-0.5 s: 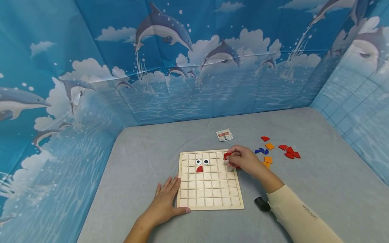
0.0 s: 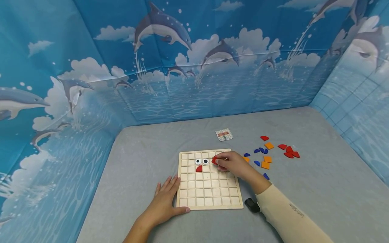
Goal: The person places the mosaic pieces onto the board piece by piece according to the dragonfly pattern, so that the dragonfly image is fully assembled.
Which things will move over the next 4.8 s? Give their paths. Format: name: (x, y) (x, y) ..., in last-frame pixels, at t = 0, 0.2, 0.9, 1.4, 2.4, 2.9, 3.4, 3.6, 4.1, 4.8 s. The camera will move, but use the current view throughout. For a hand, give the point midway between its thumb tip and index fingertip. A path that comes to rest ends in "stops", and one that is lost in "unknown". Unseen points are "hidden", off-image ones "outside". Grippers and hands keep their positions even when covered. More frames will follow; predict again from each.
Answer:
red quarter-circle tile: (215, 160) (211, 164) (206, 168) stops
right hand: (221, 160) (218, 164) (213, 167) (214, 168) (214, 165) (227, 153) (241, 154) (244, 157) (246, 163) (247, 166)

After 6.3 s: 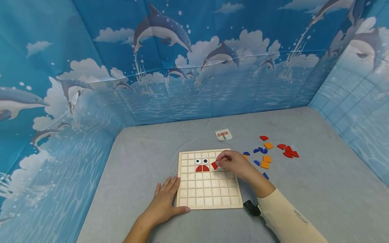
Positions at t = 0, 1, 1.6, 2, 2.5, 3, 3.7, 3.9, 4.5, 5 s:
red quarter-circle tile: (215, 165) (206, 175) stops
right hand: (223, 162) (215, 173) (215, 174) (215, 174) (216, 169) (238, 149) (284, 143) (291, 146) (301, 152) (303, 156)

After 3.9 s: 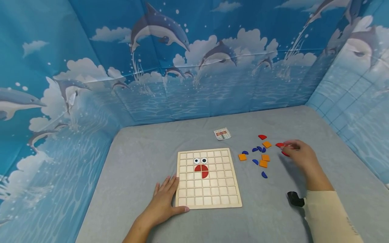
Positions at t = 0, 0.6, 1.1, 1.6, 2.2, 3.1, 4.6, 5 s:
red quarter-circle tile: (293, 152) (292, 153) (294, 152) (293, 150) (276, 140) (228, 149) (198, 176) (198, 176)
right hand: (289, 145) (299, 150) (301, 154) (300, 152) (281, 141) (235, 149) (201, 173) (200, 174)

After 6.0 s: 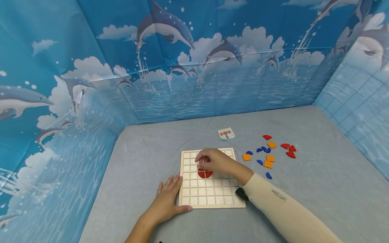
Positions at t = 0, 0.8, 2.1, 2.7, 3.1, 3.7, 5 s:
orange square tile: hidden hidden (246, 157) (246, 157) (246, 158) (246, 157) (219, 162)
right hand: (202, 165) (225, 146) (252, 155) (253, 157) (253, 158) (252, 157) (226, 162)

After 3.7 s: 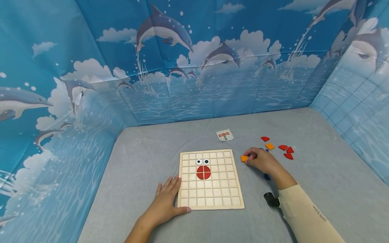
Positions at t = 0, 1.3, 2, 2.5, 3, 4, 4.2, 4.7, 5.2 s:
orange square tile: (244, 158) (217, 163) (215, 167) stops
right hand: (251, 158) (224, 164) (222, 168) (222, 169) (222, 163) (247, 152) (255, 152) (271, 155) (275, 159)

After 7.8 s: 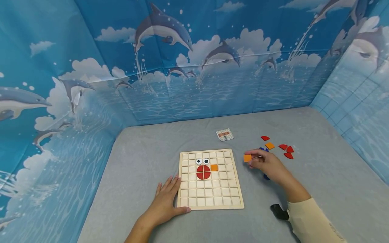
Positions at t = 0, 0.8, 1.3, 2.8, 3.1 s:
orange square tile: (247, 158) (225, 166) (219, 172) (215, 175) (215, 175)
right hand: (253, 158) (232, 166) (226, 173) (223, 175) (227, 167)

